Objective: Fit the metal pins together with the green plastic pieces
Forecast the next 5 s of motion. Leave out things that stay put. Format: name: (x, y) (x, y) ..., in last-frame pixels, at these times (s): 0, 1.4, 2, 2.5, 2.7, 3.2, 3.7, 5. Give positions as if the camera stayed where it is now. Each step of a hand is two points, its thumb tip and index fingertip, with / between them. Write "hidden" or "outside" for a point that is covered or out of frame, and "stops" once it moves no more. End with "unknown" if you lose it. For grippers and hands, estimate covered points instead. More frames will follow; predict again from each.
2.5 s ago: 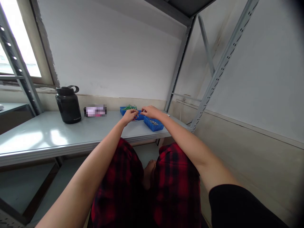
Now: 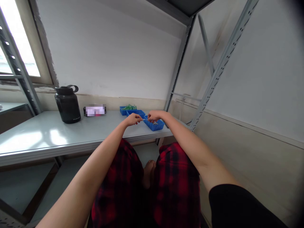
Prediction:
thin metal pin: (145, 119) (146, 120) (146, 120) (146, 119) (146, 118) (143, 113) stops
left hand: (144, 120)/(143, 122) (144, 120)/(143, 122) (144, 121)/(143, 122) (144, 120)/(143, 122) (145, 119)/(144, 121) (143, 113)/(143, 114) (145, 116)/(144, 115) (144, 113)/(143, 115)
right hand: (149, 122)/(149, 123) (150, 123)/(150, 123) (150, 124)/(150, 123) (150, 123)/(150, 123) (150, 123)/(150, 123) (144, 116)/(146, 118) (144, 114)/(145, 116) (144, 117)/(144, 118)

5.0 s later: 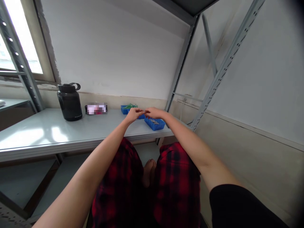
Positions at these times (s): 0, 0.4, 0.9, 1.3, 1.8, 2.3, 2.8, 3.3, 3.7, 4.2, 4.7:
right hand: (145, 116)/(145, 117) (144, 112)/(142, 111) (146, 112)/(144, 112) (147, 111)/(145, 112) (148, 112)/(147, 113) (147, 113)/(147, 115) (145, 110)/(143, 109) (146, 113)/(144, 114) stops

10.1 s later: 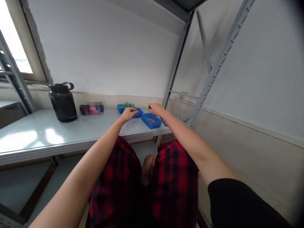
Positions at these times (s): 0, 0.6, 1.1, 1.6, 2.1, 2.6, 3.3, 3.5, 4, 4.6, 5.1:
left hand: (139, 112)/(138, 113) (141, 115)/(139, 116) (140, 118)/(139, 119) (141, 123)/(142, 121) (139, 118)/(140, 116) (133, 116)/(133, 118) (141, 115)/(142, 117) (144, 117)/(145, 118) (149, 118)/(151, 119) (137, 118)/(137, 119) (134, 118)/(134, 120)
right hand: (150, 109)/(149, 110) (151, 111)/(150, 111) (143, 113)/(140, 112) (140, 117)/(139, 115) (143, 116)/(141, 116) (146, 111)/(144, 111) (143, 115)/(141, 116) (145, 116)/(143, 117) (152, 118)/(149, 119) (144, 116)/(142, 119) (142, 112)/(140, 114)

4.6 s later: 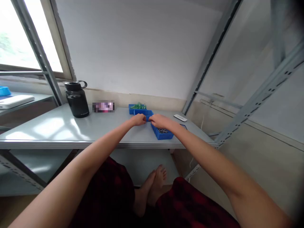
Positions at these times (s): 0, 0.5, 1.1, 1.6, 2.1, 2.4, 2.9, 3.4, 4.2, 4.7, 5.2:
left hand: (145, 123)/(146, 124) (143, 123)/(143, 125) (139, 124)/(139, 126) (145, 127)/(147, 130) (147, 128)/(148, 130) (149, 126)/(150, 125) (149, 123)/(149, 124) (150, 129)/(146, 127) (151, 127)/(150, 128) (151, 128)/(149, 129) (148, 126)/(147, 128)
right hand: (153, 123)/(151, 125) (151, 118)/(148, 119) (156, 123)/(154, 123) (151, 124)/(150, 125) (151, 130)/(151, 132) (153, 127)/(152, 128) (149, 128)/(148, 126) (150, 130)/(149, 132) (149, 128)/(149, 131) (152, 129)/(151, 128) (153, 127)/(154, 128)

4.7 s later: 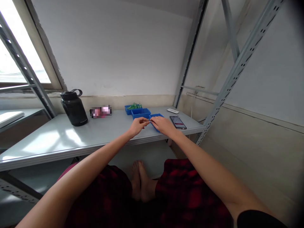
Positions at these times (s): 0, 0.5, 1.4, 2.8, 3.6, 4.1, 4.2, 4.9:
thin metal pin: (150, 121) (149, 120) (148, 120) (150, 119) (148, 120) (149, 117) (153, 115) hidden
left hand: (152, 122)/(149, 123) (148, 121)/(147, 123) (148, 119)/(147, 121) (148, 120)/(148, 119) (150, 122)/(149, 117) (146, 117)/(144, 118) (143, 115)/(141, 116) (124, 120)/(125, 122)
right hand: (152, 122)/(151, 123) (153, 121)/(153, 122) (151, 125)/(151, 126) (154, 120)/(153, 120) (150, 123)/(146, 119) (154, 118)/(154, 118) (156, 117)/(155, 117) (158, 118)/(157, 118)

